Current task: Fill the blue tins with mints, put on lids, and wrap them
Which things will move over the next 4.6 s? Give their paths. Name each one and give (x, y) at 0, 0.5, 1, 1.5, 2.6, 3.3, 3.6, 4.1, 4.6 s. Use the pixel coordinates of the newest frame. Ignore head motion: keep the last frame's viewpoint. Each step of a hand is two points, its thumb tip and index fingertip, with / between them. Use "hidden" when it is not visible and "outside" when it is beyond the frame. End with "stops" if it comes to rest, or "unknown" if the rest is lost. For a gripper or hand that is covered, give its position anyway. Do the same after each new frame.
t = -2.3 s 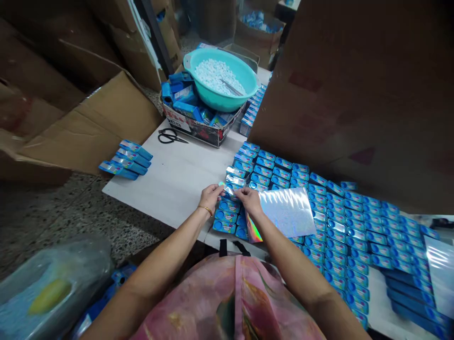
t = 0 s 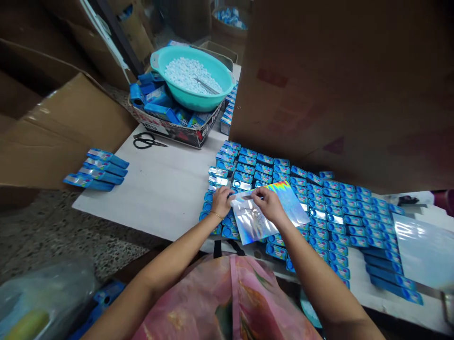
holographic sticker strip: (245, 196) (212, 202) (210, 199) (211, 198) hidden hidden hidden hidden hidden
holographic sticker strip: hidden hidden hidden hidden hidden hidden (256, 202) (226, 209) (209, 208)
left hand: (236, 195)/(236, 193) (203, 201)/(204, 197) (200, 197)/(200, 191) (205, 196)/(203, 190) (246, 201)/(246, 199) (246, 201)/(246, 200) (244, 199)/(245, 197) (217, 208)/(219, 200) (201, 205)/(199, 198)
right hand: (252, 196)/(251, 197) (221, 200)/(221, 202) (217, 198)/(217, 200) (218, 199)/(219, 198) (260, 205)/(256, 199) (256, 204)/(251, 195) (262, 206)/(259, 205) (236, 207)/(236, 209) (217, 209)/(216, 210)

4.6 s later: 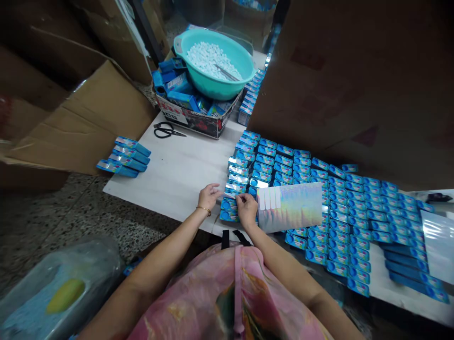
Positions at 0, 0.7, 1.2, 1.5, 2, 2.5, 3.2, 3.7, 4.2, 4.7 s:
holographic sticker strip: hidden hidden hidden hidden (267, 203) (232, 209) (226, 205) (229, 204) hidden hidden
left hand: (223, 192)/(220, 185) (226, 186)/(226, 180) (275, 188)/(274, 188) (274, 187)/(273, 188) (252, 194)/(259, 193) (225, 207)/(223, 198) (220, 202)/(216, 193) (215, 197)/(214, 190) (276, 192)/(273, 192) (274, 189)/(272, 187)
right hand: (239, 196)/(237, 198) (243, 205)/(238, 197) (288, 191)/(281, 183) (294, 198)/(289, 195) (277, 202)/(275, 205) (240, 207)/(240, 210) (235, 205)/(235, 208) (240, 216)/(233, 206) (294, 190)/(287, 181) (308, 206)/(304, 206)

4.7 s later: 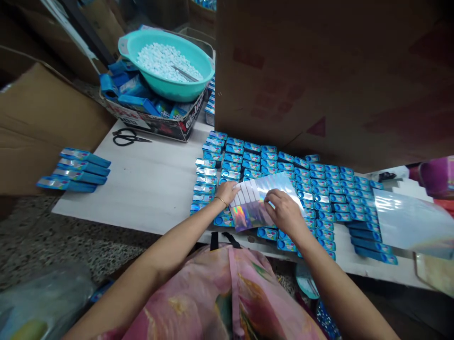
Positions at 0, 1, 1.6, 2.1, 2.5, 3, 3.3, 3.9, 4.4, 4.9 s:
holographic sticker sheet: (264, 200) (248, 199) (248, 199) (248, 199) (248, 199) (248, 199) (248, 199) (248, 199) (248, 199) (253, 202)
bunch of blue tins: (202, 197) (202, 197) (202, 197) (200, 210) (200, 211) (194, 207) (171, 206) (169, 204) (168, 195) (172, 201)
bunch of blue tins: (206, 166) (206, 166) (206, 166) (206, 166) (205, 169) (199, 165) (183, 162) stops
small bunch of blue tins: (215, 140) (215, 140) (215, 140) (215, 140) (215, 140) (215, 140) (215, 140) (211, 144) (193, 138) (196, 138)
holographic sticker strip: (261, 196) (192, 222) (197, 221) hidden hidden hidden hidden hidden hidden hidden
left hand: (240, 188)/(239, 187) (182, 221)/(183, 213) (187, 219)/(188, 212) (208, 212)/(207, 196) (213, 212)/(210, 195) (203, 207)/(202, 191) (180, 203)/(179, 187) (185, 182)/(196, 172) (183, 196)/(181, 179) (233, 199)/(232, 196)
right hand: (265, 201)/(263, 201) (201, 221)/(203, 224) (204, 223)/(206, 220) (218, 219)/(213, 209) (192, 166)/(199, 151) (185, 161)/(193, 148) (167, 158)/(176, 145) (212, 147)/(215, 135) (195, 142)/(194, 129) (258, 186)/(253, 176)

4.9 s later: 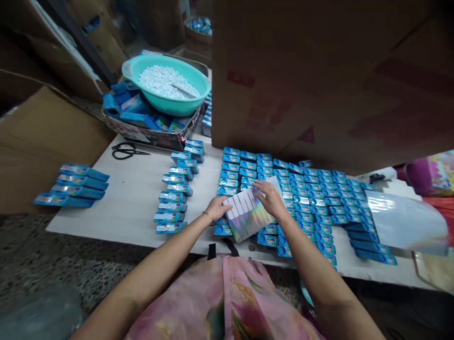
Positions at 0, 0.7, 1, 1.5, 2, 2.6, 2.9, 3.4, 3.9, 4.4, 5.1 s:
holographic sticker sheet: (253, 209) (285, 218) (291, 221) (286, 215) (283, 217) (283, 217) (283, 217) (283, 217) (277, 221) (278, 221) (282, 227)
holographic sticker strip: hidden hidden hidden (301, 212) (258, 218) (221, 231) (221, 231) (223, 230) hidden hidden hidden
left hand: (233, 206)/(232, 204) (275, 204)/(273, 205) (278, 207)/(276, 209) (271, 204)/(270, 201) (252, 218)/(249, 208) (213, 229)/(207, 220) (214, 228)/(210, 220) (210, 225)/(208, 219) (268, 206)/(267, 203) (268, 206)/(268, 206) (252, 207)/(256, 204)
right hand: (256, 193)/(252, 183) (286, 195)/(280, 193) (293, 203)/(284, 197) (306, 212)/(302, 210) (271, 223)/(268, 222) (231, 231)/(230, 232) (231, 231)/(229, 233) (233, 242)/(226, 230) (289, 201)/(282, 191) (292, 205)/(285, 201) (283, 212)/(280, 215)

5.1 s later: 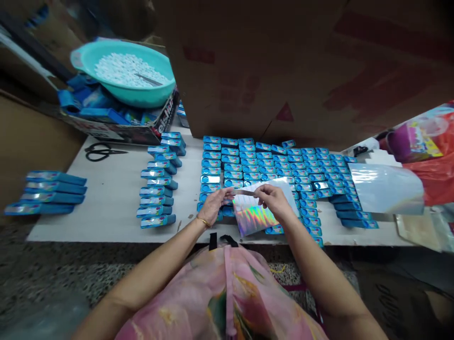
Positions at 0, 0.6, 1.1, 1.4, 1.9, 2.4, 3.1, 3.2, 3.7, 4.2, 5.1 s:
holographic sticker strip: (244, 193) (201, 207) (203, 208) (203, 208) hidden hidden hidden hidden hidden hidden hidden
holographic sticker strip: hidden hidden hidden hidden hidden hidden (233, 195) (225, 198) (202, 200) (204, 199) hidden
left hand: (227, 191)/(233, 189) (193, 206)/(194, 203) (193, 207)/(192, 203) (192, 205)/(191, 202) (256, 191)/(255, 188) (255, 187)/(254, 189) (225, 197)/(226, 191) (215, 198)/(216, 192) (194, 199)/(190, 191) (197, 199)/(193, 192) (256, 187)/(255, 190)
right hand: (257, 192)/(256, 195) (210, 206)/(212, 208) (209, 207)/(211, 209) (213, 213)/(208, 207) (279, 184)/(274, 177) (282, 190)/(279, 189) (242, 193)/(242, 197) (232, 196)/(233, 199) (211, 199)/(210, 201) (213, 200)/(212, 196) (283, 184)/(275, 177)

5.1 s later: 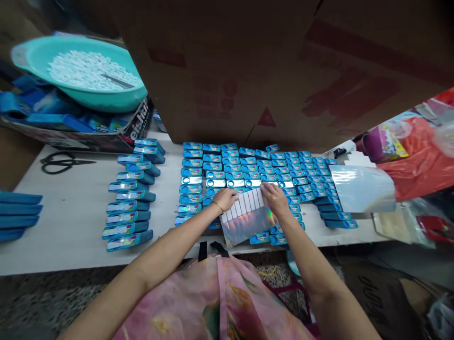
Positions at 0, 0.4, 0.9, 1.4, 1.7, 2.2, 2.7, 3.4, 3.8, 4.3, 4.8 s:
holographic sticker strip: hidden (272, 188) (222, 197) (181, 208) (182, 204) (182, 203) hidden hidden hidden hidden hidden
holographic sticker strip: hidden hidden hidden hidden hidden hidden hidden (270, 186) (240, 184) (195, 194) (182, 193)
left hand: (239, 197)/(238, 200) (235, 196)/(236, 197) (212, 206)/(213, 194) (171, 208)/(174, 206) (172, 203)/(174, 203) (172, 204)/(173, 202) (239, 195)/(237, 191) (237, 192)/(239, 193) (222, 185)/(229, 183) (189, 193)/(188, 187) (174, 192)/(170, 187)
right hand: (266, 192)/(259, 185) (277, 198)/(275, 198) (232, 196)/(232, 200) (189, 206)/(193, 208) (189, 201)/(193, 204) (193, 207)/(187, 201) (264, 181)/(258, 174) (275, 192)/(272, 191) (252, 184)/(251, 186) (205, 192)/(206, 194) (191, 191)/(192, 193)

